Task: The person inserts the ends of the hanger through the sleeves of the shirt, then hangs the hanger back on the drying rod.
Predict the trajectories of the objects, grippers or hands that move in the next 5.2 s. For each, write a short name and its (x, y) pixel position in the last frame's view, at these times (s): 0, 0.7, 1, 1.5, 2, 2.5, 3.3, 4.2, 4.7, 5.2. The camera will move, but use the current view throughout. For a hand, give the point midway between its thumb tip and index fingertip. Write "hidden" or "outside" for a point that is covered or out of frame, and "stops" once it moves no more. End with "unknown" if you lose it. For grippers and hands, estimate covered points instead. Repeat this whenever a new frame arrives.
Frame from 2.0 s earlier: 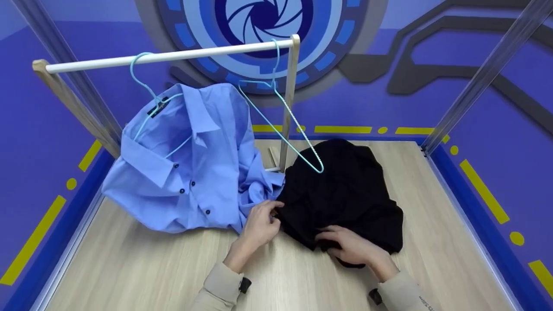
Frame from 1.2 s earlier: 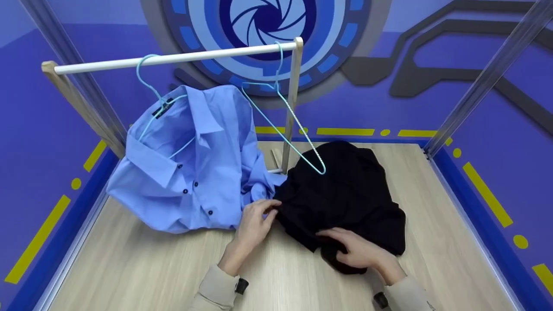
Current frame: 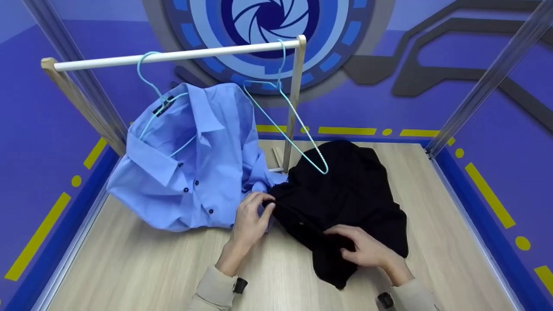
left hand: (278, 204) (279, 205) (280, 206) (279, 206) (279, 204) (278, 205) (284, 209) (280, 205) (282, 209) (283, 216)
right hand: (334, 244) (326, 246) (326, 242) (333, 229) (340, 217) (338, 217) (338, 217) (339, 216) (340, 214) (345, 210)

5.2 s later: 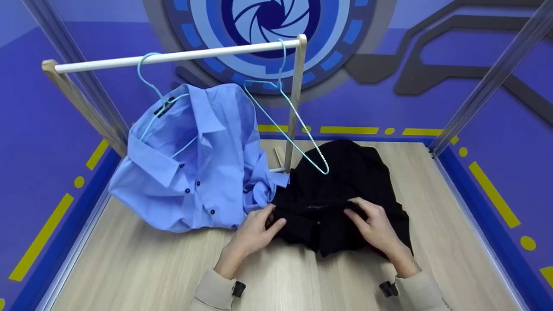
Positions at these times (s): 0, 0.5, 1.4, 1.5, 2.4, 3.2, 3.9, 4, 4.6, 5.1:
left hand: (285, 217) (282, 211) (277, 218) (278, 217) (276, 218) (276, 215) (276, 209) stops
right hand: (347, 210) (344, 213) (339, 219) stops

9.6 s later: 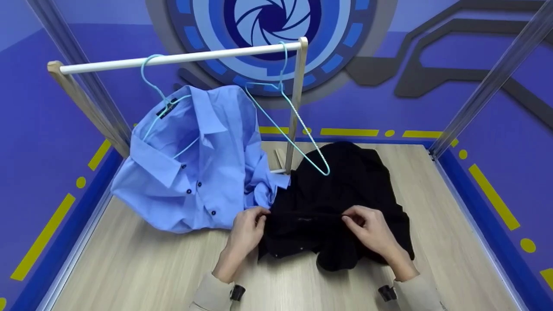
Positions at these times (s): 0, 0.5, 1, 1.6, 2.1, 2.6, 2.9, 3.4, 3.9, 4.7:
left hand: (270, 216) (271, 218) (273, 217) (275, 216) (274, 206) (282, 198) (292, 193) (300, 179) (304, 168) (309, 157)

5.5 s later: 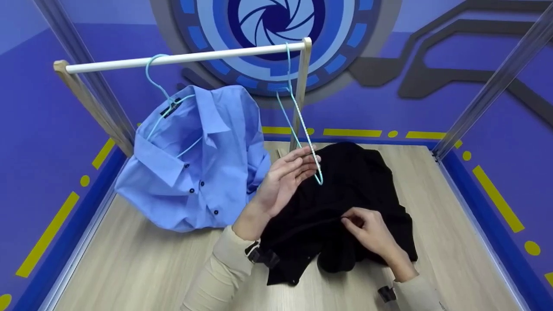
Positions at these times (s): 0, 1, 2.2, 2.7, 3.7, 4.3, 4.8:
light teal wire hanger: (297, 124) (296, 126) (283, 126) (282, 115) (268, 116) (265, 116) (264, 114)
left hand: (312, 157) (310, 159) (303, 162) (298, 158) (289, 160) (283, 167) (277, 172)

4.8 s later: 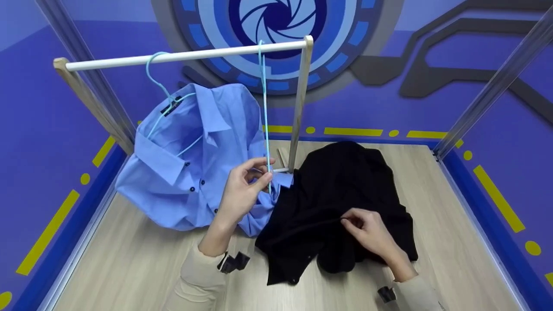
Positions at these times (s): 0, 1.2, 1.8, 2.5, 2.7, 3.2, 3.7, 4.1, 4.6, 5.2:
light teal wire hanger: (265, 112) (266, 124) (270, 133) (272, 146) (272, 149) (267, 158) (264, 160) (260, 161) (256, 164) (252, 167)
left hand: (278, 171) (261, 188) (259, 192) (254, 196) (250, 197) (239, 198) (232, 198) (226, 199) (219, 201) (214, 204)

